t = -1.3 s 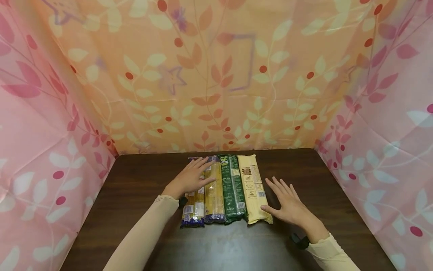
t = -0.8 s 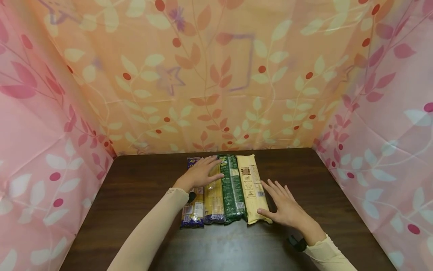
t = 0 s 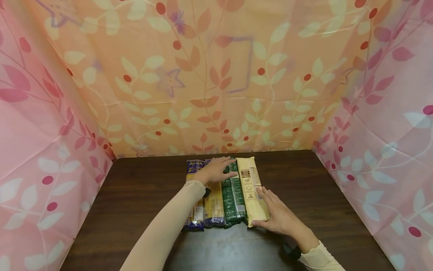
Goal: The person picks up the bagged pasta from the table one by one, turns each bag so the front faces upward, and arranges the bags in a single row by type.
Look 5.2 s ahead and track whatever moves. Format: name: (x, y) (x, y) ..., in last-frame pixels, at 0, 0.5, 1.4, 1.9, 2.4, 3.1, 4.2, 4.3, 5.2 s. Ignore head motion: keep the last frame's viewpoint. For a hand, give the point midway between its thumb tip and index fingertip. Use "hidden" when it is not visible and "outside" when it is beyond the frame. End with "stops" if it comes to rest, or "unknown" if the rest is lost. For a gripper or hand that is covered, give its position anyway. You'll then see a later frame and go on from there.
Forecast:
left hand: (235, 168) (238, 166) (242, 164) (241, 163) (241, 162) (240, 160) (237, 163) (237, 162) (235, 159)
right hand: (254, 206) (253, 209) (256, 212) (256, 211) (256, 211) (258, 210) (262, 208) stops

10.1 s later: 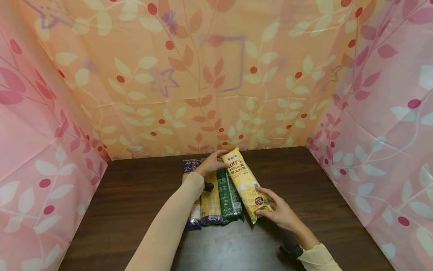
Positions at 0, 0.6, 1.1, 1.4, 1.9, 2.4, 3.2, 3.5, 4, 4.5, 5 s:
left hand: (228, 158) (233, 158) (237, 158) (238, 160) (239, 161) (239, 161) (241, 162) (241, 162) (243, 162) (234, 159) (222, 159)
right hand: (256, 201) (256, 201) (257, 201) (256, 202) (257, 201) (257, 201) (259, 203) (259, 202) (261, 203) (257, 199) (242, 203)

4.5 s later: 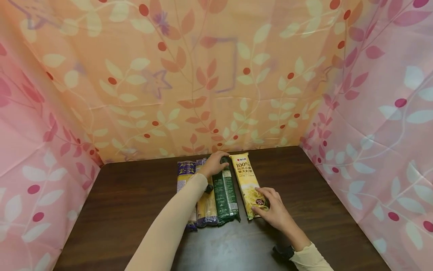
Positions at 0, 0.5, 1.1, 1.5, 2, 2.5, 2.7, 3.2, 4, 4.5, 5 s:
left hand: (228, 160) (217, 160) (215, 161) (215, 161) (215, 162) (215, 163) (215, 163) (215, 163) stops
right hand: (253, 199) (238, 203) (227, 208) (226, 209) (226, 210) (226, 209) (225, 210) (226, 210) (228, 209) (229, 206) (231, 203)

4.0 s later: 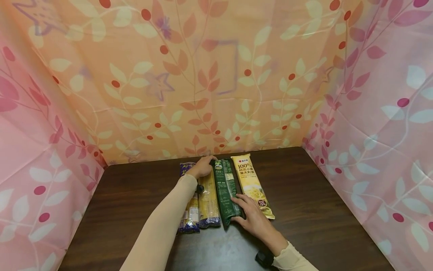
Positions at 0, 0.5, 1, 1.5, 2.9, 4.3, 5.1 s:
right hand: (230, 210) (231, 207) (233, 204) (237, 203) (237, 197) (238, 199) (234, 205)

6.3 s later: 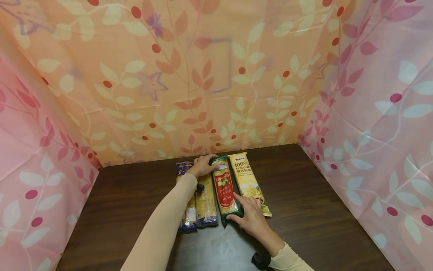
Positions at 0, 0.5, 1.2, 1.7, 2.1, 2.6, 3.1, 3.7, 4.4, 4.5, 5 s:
left hand: (218, 161) (218, 163) (217, 164) (216, 163) (207, 163) (199, 163) stops
right hand: (229, 207) (230, 206) (230, 206) (230, 206) (226, 205) (214, 210) (208, 214) stops

